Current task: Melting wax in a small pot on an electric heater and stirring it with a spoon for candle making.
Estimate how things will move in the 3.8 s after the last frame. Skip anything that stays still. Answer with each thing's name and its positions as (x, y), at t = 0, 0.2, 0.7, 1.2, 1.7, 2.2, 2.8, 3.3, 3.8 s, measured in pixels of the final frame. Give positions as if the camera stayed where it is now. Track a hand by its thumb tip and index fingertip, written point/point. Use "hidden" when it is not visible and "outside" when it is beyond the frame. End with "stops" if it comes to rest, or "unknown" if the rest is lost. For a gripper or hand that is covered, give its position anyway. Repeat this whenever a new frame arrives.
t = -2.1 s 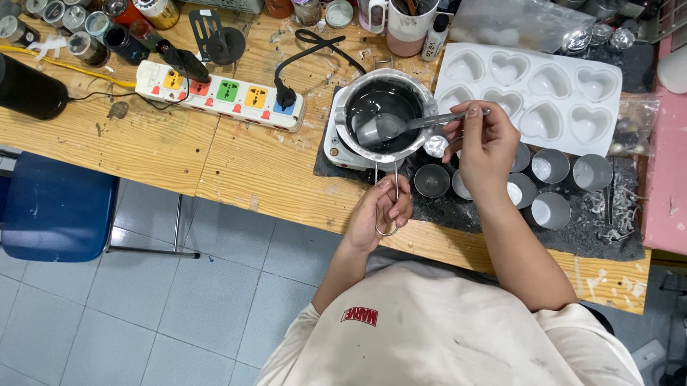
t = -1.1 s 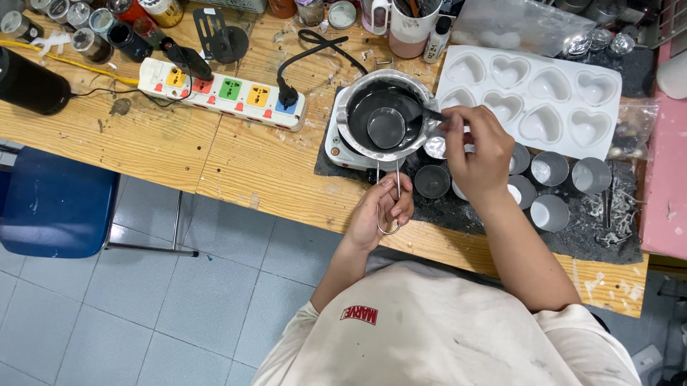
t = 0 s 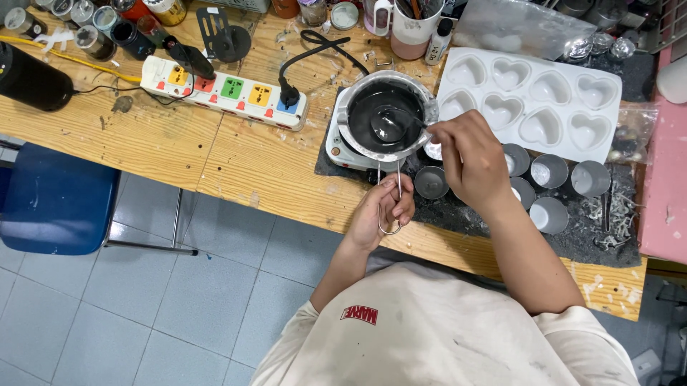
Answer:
metal spoon: (419, 122) (419, 122) (427, 121) (421, 86) (410, 137) (405, 139) (413, 130) (417, 112) (419, 117)
small round metal tealight cup: (389, 124) (388, 123) (384, 130) (389, 121) (390, 108) (383, 107) (390, 109) stops
right hand: (439, 134)/(432, 131) (454, 115)/(445, 117) (478, 108)/(461, 112) (456, 94)/(450, 97) (426, 163)/(417, 153) (426, 171)/(417, 159) (433, 164)/(433, 159) (435, 147)/(436, 141) (449, 148)/(444, 144)

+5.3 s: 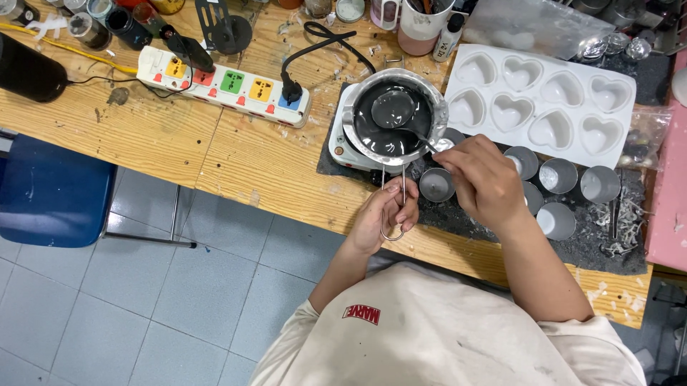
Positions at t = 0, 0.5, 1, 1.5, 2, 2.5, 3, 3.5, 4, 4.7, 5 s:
metal spoon: (421, 138) (421, 139) (437, 127) (439, 131) (429, 132) (436, 131) (429, 138) (425, 137) (427, 138) (438, 137) (436, 133)
small round metal tealight cup: (392, 108) (397, 109) (390, 109) (383, 120) (389, 110) (397, 115) (398, 122) (404, 112) (406, 116) (400, 118) (399, 120)
right hand: (448, 160)/(443, 154) (473, 130)/(458, 132) (467, 157)/(460, 146) (467, 128)/(457, 128) (485, 107)/(467, 118) (506, 113)/(487, 118) (487, 140)/(475, 143) (459, 158)/(460, 160) (470, 153)/(465, 154) (496, 126)/(480, 129) (500, 121)/(479, 126)

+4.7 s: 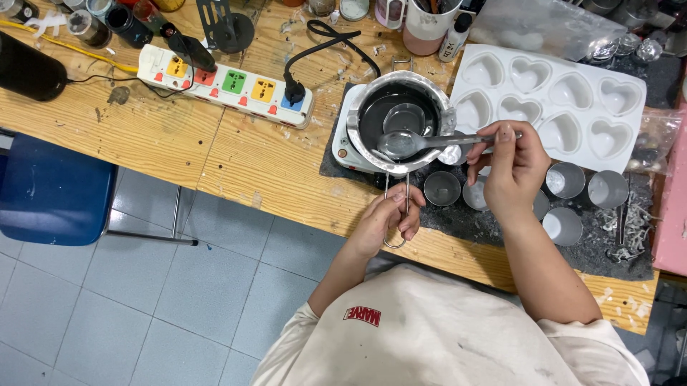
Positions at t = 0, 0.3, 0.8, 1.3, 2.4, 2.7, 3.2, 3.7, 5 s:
metal spoon: (442, 140) (440, 136) (449, 135) (452, 132) (441, 145) (438, 136) (456, 125) (430, 145) (433, 128)
right hand: (503, 130)/(485, 133) (506, 125)/(484, 130) (518, 124)/(497, 129) (519, 123)/(499, 128) (501, 136)/(480, 140) (504, 123)/(482, 129) (520, 129)/(502, 131) (464, 156)/(461, 159) (454, 149)/(450, 142)

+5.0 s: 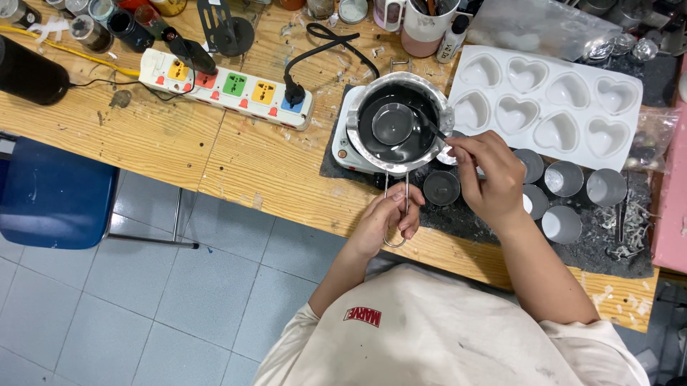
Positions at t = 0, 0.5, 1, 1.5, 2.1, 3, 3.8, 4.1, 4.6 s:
metal spoon: (433, 128) (433, 164) (417, 151) (433, 149) (432, 146) (450, 128) (423, 97) (428, 91) (459, 97)
small round metal tealight cup: (392, 123) (393, 130) (399, 113) (399, 114) (401, 119) (403, 122) (417, 132) (414, 131) (401, 128)
right hand: (454, 148)/(450, 141) (466, 179)/(465, 179) (452, 161)/(444, 160) (492, 148)/(475, 145) (481, 157)/(471, 158) (485, 148)/(478, 149) (470, 56)/(455, 71) (486, 54)/(467, 67) (523, 90)/(506, 98)

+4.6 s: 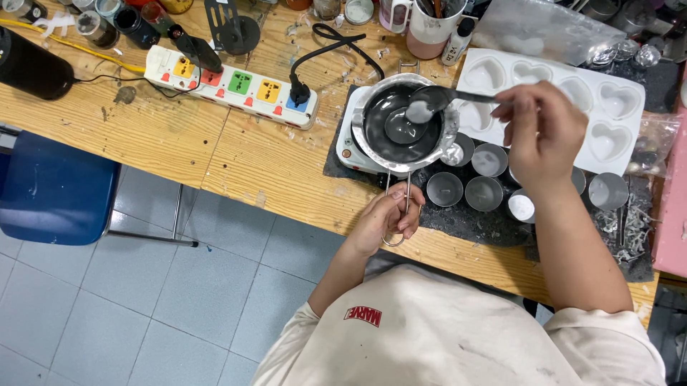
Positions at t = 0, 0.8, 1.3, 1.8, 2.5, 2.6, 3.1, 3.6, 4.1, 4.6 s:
metal spoon: (462, 96) (440, 115) (432, 140) (436, 128) (422, 137) (420, 136) (447, 111) (446, 125) (439, 120) (444, 119)
small round metal tealight cup: (404, 127) (404, 127) (400, 128) (399, 131) (394, 132) (394, 133) (400, 137) (399, 140) stops
right hand: (524, 90)/(508, 99) (466, 134)/(465, 135) (450, 140)/(444, 136) (455, 123)/(448, 125) (441, 150)/(439, 149) (440, 143)/(440, 142) (483, 117)/(475, 122) (475, 115)/(465, 121) (493, 124)/(476, 128) (483, 136)/(475, 139)

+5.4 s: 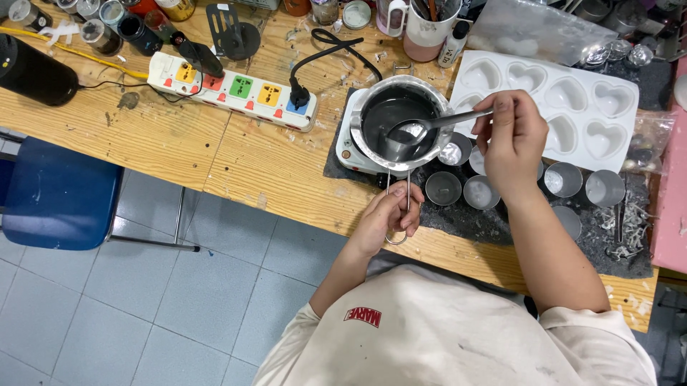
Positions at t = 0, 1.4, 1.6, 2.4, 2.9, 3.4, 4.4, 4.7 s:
metal spoon: (442, 121) (446, 119) (450, 115) (445, 123) (449, 117) (418, 147) (440, 124) (418, 135)
small round metal tealight cup: (400, 143) (403, 140) (400, 141) (396, 144) (398, 141) (396, 138) (388, 133) (391, 129)
right hand: (498, 98)/(481, 109) (509, 96)/(490, 107) (513, 101)/(496, 109) (503, 100)/(485, 111) (507, 111)/(490, 118) (429, 150)/(427, 147) (484, 152)/(475, 151) (437, 163)/(436, 155)

